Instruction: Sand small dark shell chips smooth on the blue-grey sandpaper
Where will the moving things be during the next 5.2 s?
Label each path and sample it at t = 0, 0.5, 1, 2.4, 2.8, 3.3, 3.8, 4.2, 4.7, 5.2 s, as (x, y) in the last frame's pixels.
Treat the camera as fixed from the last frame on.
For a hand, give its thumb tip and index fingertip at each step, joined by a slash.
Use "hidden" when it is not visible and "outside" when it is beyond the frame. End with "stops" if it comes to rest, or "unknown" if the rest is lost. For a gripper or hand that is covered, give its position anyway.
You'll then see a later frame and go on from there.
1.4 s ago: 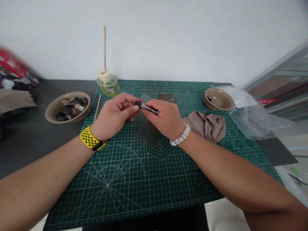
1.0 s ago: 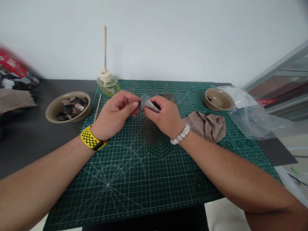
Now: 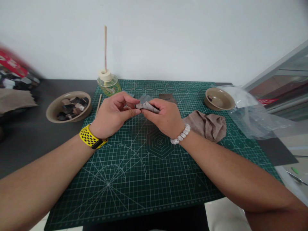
small dark shell chip: (139, 106) (139, 106) (138, 105) (139, 106) (139, 107) (134, 100) (137, 101) (139, 105) (141, 111) hidden
worn grey sandpaper piece: (150, 107) (150, 108) (150, 107) (149, 109) (149, 108) (147, 114) (142, 123) (144, 126) stops
left hand: (142, 113)/(137, 106) (142, 113)/(137, 105) (142, 111)/(137, 105) (141, 112)/(137, 106) (141, 112)/(138, 107) (137, 104)/(136, 97) (136, 100)/(139, 102) (141, 109)/(139, 103) (141, 119)/(139, 115) (146, 134)/(140, 122)
right hand: (140, 110)/(144, 114) (140, 111)/(143, 111) (141, 109)/(145, 113) (141, 111)/(147, 114) (141, 111)/(150, 116) (141, 117)/(146, 119) (135, 130)/(135, 123) (140, 116)/(138, 106) (138, 116)/(142, 114) (145, 115)/(148, 111)

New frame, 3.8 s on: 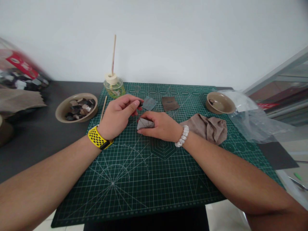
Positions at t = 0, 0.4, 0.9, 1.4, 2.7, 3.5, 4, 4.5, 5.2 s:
small dark shell chip: (141, 103) (143, 107) (145, 113) hidden (146, 119) stops
left hand: (141, 102)/(143, 104) (145, 111)/(143, 105) (144, 120)/(142, 116) (149, 135)/(144, 123) (143, 124)/(142, 121) stops
right hand: (138, 131)/(138, 124) (144, 118)/(142, 108) (142, 118)/(146, 116) (149, 117)/(151, 113) (145, 121)/(146, 119) (147, 121)/(149, 121) (145, 122)/(147, 123) (148, 121)/(149, 123) (148, 124)/(149, 125)

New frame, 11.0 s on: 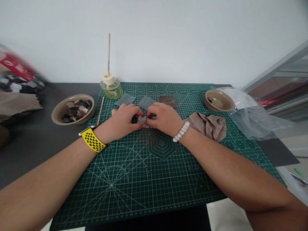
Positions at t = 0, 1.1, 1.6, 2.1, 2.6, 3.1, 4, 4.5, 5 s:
right hand: (148, 119)/(148, 121) (146, 120)/(147, 122) (146, 123)/(148, 125) (145, 123)/(147, 125) (145, 125)/(148, 126) (146, 121)/(146, 123) stops

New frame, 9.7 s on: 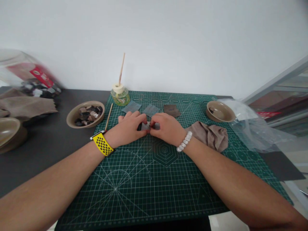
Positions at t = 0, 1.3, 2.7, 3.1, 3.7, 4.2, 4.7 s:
small dark shell chip: (149, 125) (145, 122) (143, 114) stops
worn grey sandpaper piece: (147, 127) (153, 126) (149, 116) (145, 115) (145, 115) (150, 117) (149, 118)
left hand: (144, 130)/(143, 128) (145, 126)/(145, 124) (144, 118)/(141, 118) (143, 119)/(141, 120) (143, 119)/(140, 120) (145, 116)/(142, 117) (146, 118)/(142, 119)
right hand: (150, 129)/(151, 130) (151, 131)/(152, 122) (150, 118)/(140, 114) (148, 120)/(138, 114) (149, 120)/(138, 113) (152, 118)/(143, 110) (152, 119)/(140, 110)

